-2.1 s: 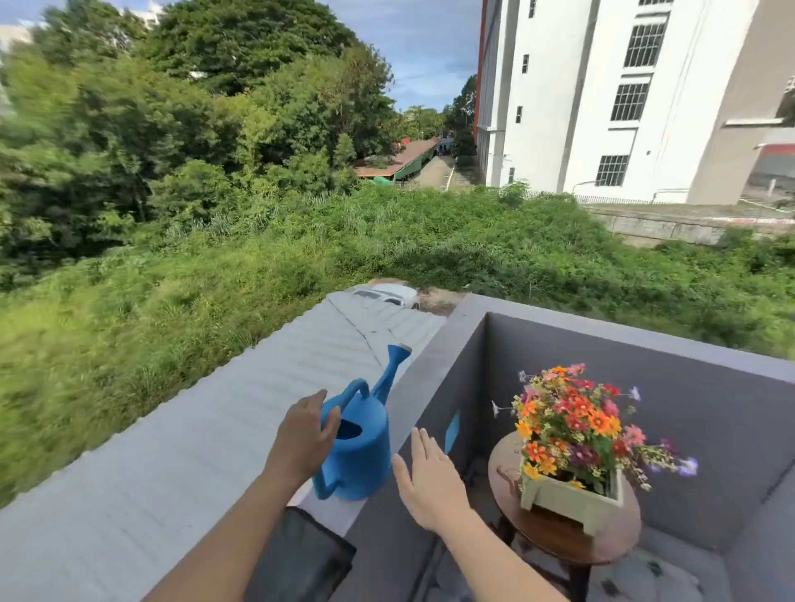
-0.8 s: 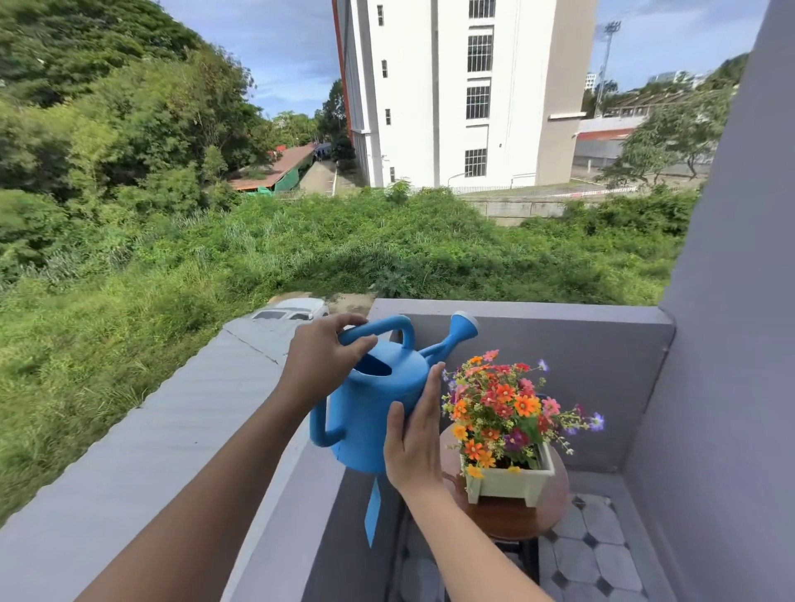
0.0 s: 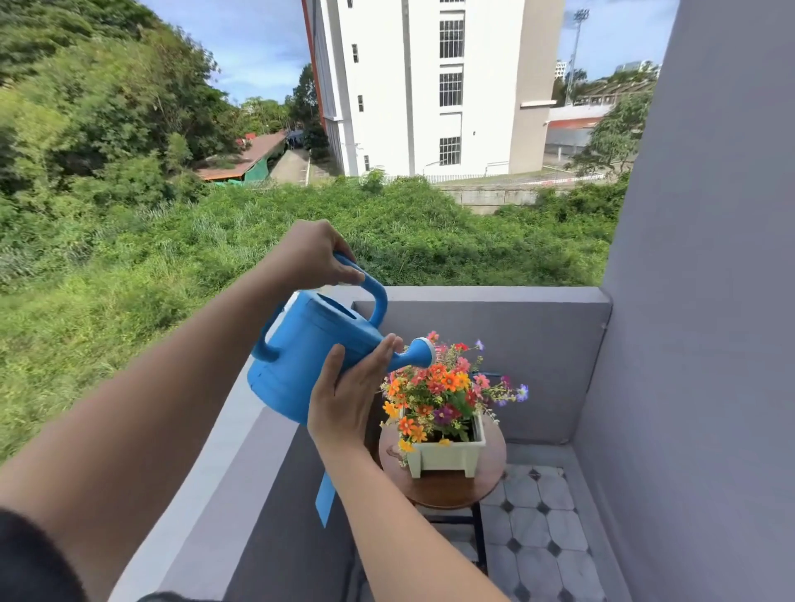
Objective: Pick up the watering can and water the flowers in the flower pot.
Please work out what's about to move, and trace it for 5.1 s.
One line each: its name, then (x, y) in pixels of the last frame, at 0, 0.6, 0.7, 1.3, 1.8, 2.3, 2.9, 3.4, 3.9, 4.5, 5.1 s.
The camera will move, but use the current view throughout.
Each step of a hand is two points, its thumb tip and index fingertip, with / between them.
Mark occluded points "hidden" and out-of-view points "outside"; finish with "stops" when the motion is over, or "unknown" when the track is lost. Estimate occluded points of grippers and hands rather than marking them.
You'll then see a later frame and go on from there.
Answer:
blue watering can: (313, 354) (294, 354) (291, 353) (304, 342) (289, 340) (293, 336) (295, 324) (303, 319) (277, 338) (262, 322) (275, 327)
left hand: (366, 278)/(356, 267) (364, 273)/(353, 268) (367, 276)/(354, 271) (370, 266)/(359, 261) (366, 267)/(353, 266) (373, 267)/(357, 266) (358, 249)/(341, 248) (367, 242)/(350, 242) (348, 266)/(340, 267) (338, 253)/(326, 250) (354, 252)/(347, 246)
right hand: (335, 342)/(394, 332) (309, 342)/(375, 328) (304, 346)/(373, 332) (320, 334)/(382, 314) (306, 336)/(362, 308) (308, 333)/(357, 300) (318, 318)/(359, 287) (323, 309)/(364, 278) (290, 340)/(329, 295) (280, 339)/(320, 289) (291, 367)/(330, 303)

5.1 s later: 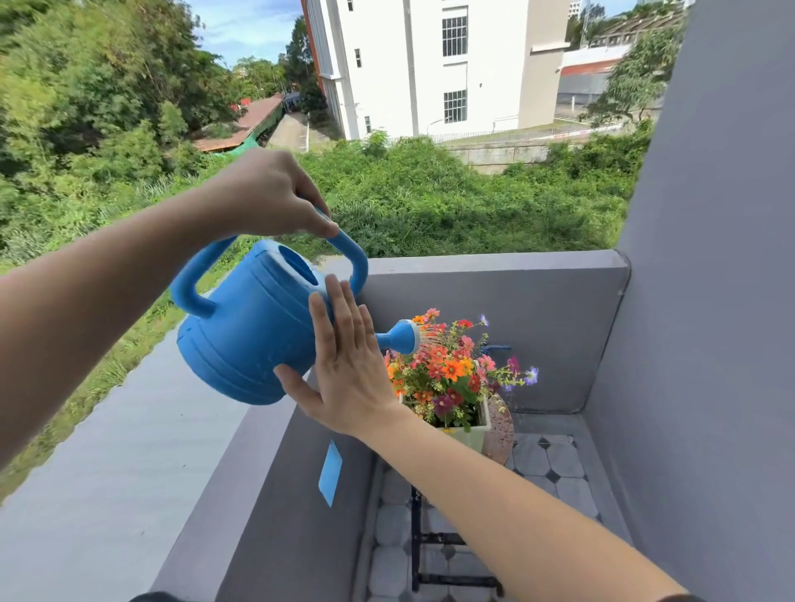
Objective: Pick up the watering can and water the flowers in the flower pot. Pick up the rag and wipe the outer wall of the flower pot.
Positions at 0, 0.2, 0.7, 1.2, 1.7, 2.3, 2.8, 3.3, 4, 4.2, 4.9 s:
blue watering can: (255, 320) (235, 303) (254, 301) (263, 304) (257, 340) (272, 387) (224, 444) (216, 454) (224, 467) stops
dark gray rag: (155, 597) (155, 597) (155, 597) (155, 597) (155, 597) (155, 597) (155, 597) (155, 597) (155, 597) (155, 597) outside
left hand: (343, 227)/(335, 220) (320, 212)/(311, 205) (348, 214)/(340, 208) (360, 219)/(350, 216) (317, 240)/(308, 238) (229, 320)/(224, 322) (165, 424)/(162, 429) (182, 446)/(176, 451) (130, 514)/(144, 490) (149, 570)/(132, 560) outside
right hand: (279, 363)/(318, 288) (268, 345)/(301, 272) (280, 334)/(321, 265) (290, 336)/(338, 265) (288, 367)/(313, 293) (261, 389)/(283, 329) (215, 439)/(237, 395) (227, 451)/(235, 411) (240, 481)/(266, 443) (230, 544)/(269, 503) (207, 596)/(226, 590)

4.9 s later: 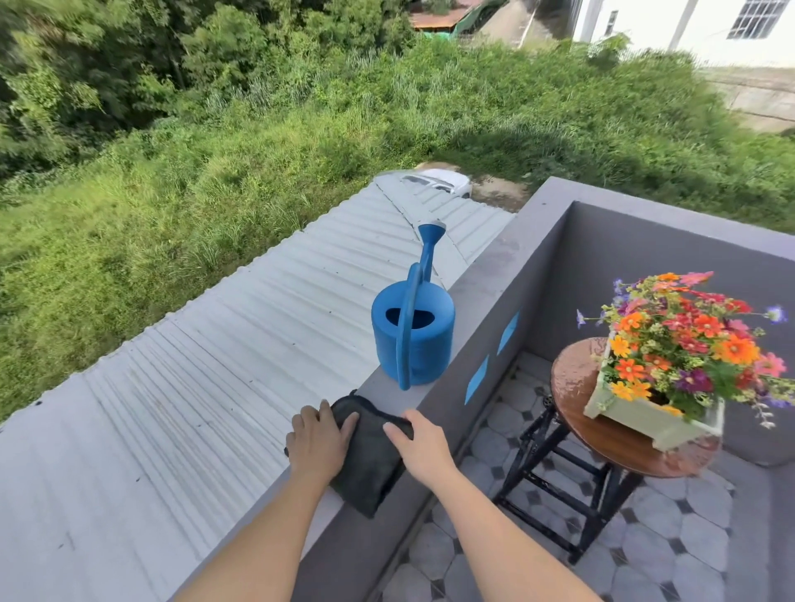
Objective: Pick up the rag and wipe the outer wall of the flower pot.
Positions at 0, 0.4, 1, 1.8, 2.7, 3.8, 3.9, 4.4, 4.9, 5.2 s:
dark gray rag: (364, 454) (362, 453) (542, 443) (606, 425) (639, 394) (738, 293) (728, 288) (749, 287) outside (761, 253)
pale green flower pot with colorful flowers: (662, 375) (662, 375) (662, 375) (656, 381) (685, 357) (724, 272) (709, 267) (740, 252) (776, 264) outside
left hand: (351, 411)/(325, 410) (355, 405)/(331, 412) (515, 405)/(505, 412) (592, 405)/(583, 392) (629, 378)/(616, 367) (675, 338)/(707, 314) (675, 325)/(718, 292) (661, 319)/(717, 286) (717, 301)/(712, 267) (685, 257)/(684, 230)
right hand: (388, 422)/(397, 425) (392, 423)/(408, 418) (558, 418)/(564, 417) (644, 425)/(688, 424) (687, 388)/(694, 383) (742, 316)/(759, 302) (723, 318)/(754, 298) (768, 297)/(768, 284) outside/(773, 301) outside/(789, 297)

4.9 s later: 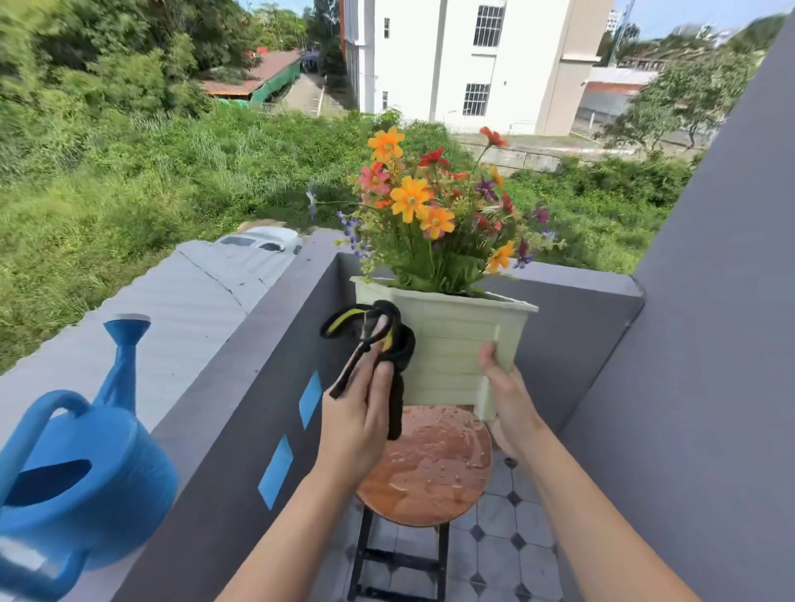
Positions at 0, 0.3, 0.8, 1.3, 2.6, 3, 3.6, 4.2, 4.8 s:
dark gray rag: (388, 341) (364, 315) (374, 329) (349, 339) (380, 267) (448, 281) (428, 309) (412, 312) (349, 308)
pale green flower pot with colorful flowers: (441, 302) (451, 297) (453, 301) (444, 299) (456, 281) (455, 292) (474, 267) (484, 272) (478, 280)
left hand: (389, 357)/(383, 319) (359, 314)/(356, 285) (364, 326)/(357, 299) (370, 318)/(360, 303) (409, 283)/(384, 257) (429, 293)/(437, 270) (426, 338)/(426, 297) (421, 335)/(419, 307) (385, 293)/(380, 291)
right hand: (472, 339)/(458, 333) (490, 339)/(466, 327) (500, 346)/(465, 334) (517, 336)/(470, 328) (467, 336)/(474, 320) (466, 348)/(477, 325) (517, 326)/(494, 319) (550, 350)/(502, 328) (575, 372)/(503, 342)

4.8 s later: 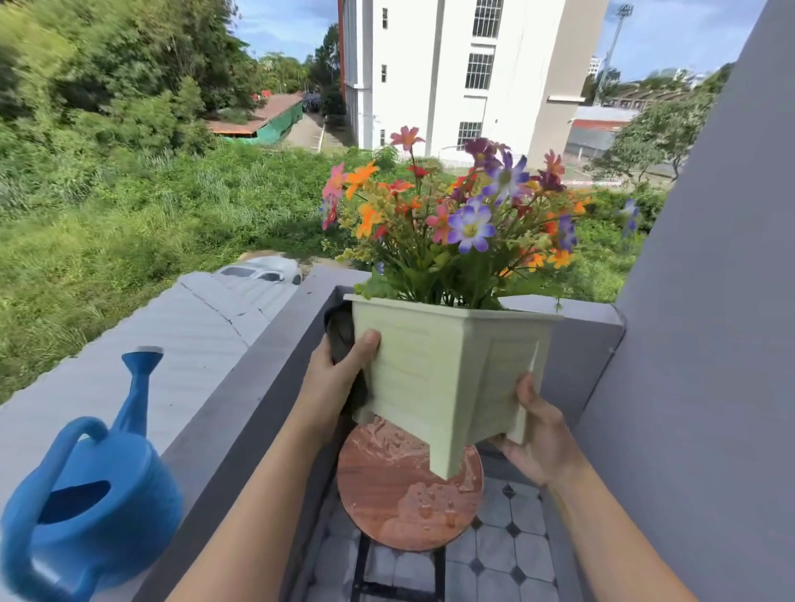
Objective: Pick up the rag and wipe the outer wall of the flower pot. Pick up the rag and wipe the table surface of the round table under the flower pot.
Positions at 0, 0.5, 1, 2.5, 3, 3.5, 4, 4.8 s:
dark gray rag: (344, 341) (311, 344) (335, 331) (362, 324) (380, 441) (389, 484) (418, 500) (437, 488)
pale green flower pot with colorful flowers: (453, 317) (414, 299) (429, 301) (473, 324) (469, 349) (507, 355) (510, 339) (499, 335)
left hand: (374, 328)/(372, 325) (350, 338)/(353, 332) (375, 328)/(354, 335) (352, 298)/(359, 288) (368, 389)/(399, 404) (388, 469)/(387, 470) (451, 529)/(431, 545) (471, 489)/(476, 481)
right hand: (530, 394)/(478, 369) (486, 362)/(477, 341) (440, 367)/(452, 325) (525, 388)/(479, 366) (507, 402)/(477, 411) (522, 402)/(513, 401) (519, 375)/(523, 378) (513, 359)/(512, 369)

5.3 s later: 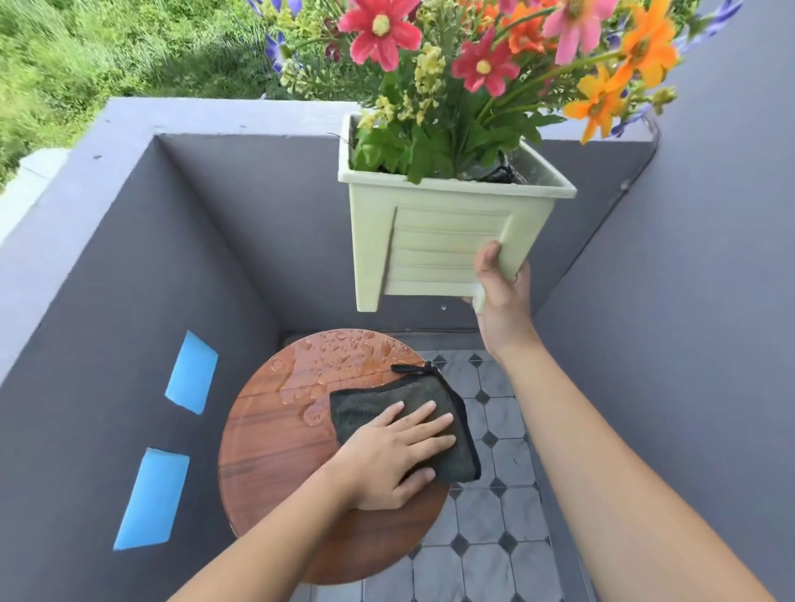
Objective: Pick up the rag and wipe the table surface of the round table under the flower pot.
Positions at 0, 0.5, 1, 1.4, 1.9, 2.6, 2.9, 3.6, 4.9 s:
dark gray rag: (407, 428) (354, 365) (273, 400) (254, 456) (298, 514) (429, 544) (501, 553) (379, 498) (279, 500)
pale green flower pot with colorful flowers: (450, 174) (429, 187) (409, 193) (375, 207) (374, 208) (411, 197) (433, 196) (529, 208) (553, 215)
left hand: (435, 458)/(453, 424) (398, 364)/(393, 330) (314, 373)/(287, 350) (297, 425)/(266, 402) (350, 506)/(321, 481) (463, 588)/(437, 498) (463, 533)/(479, 478) (402, 517)/(398, 484) (315, 504)/(297, 446)
right hand: (475, 240)/(472, 238) (452, 246)/(452, 246) (436, 260)/(438, 257) (407, 273)/(415, 269) (410, 278)/(416, 269) (446, 279)/(448, 262) (470, 277)/(468, 260) (567, 285)/(546, 260) (568, 291)/(565, 263)

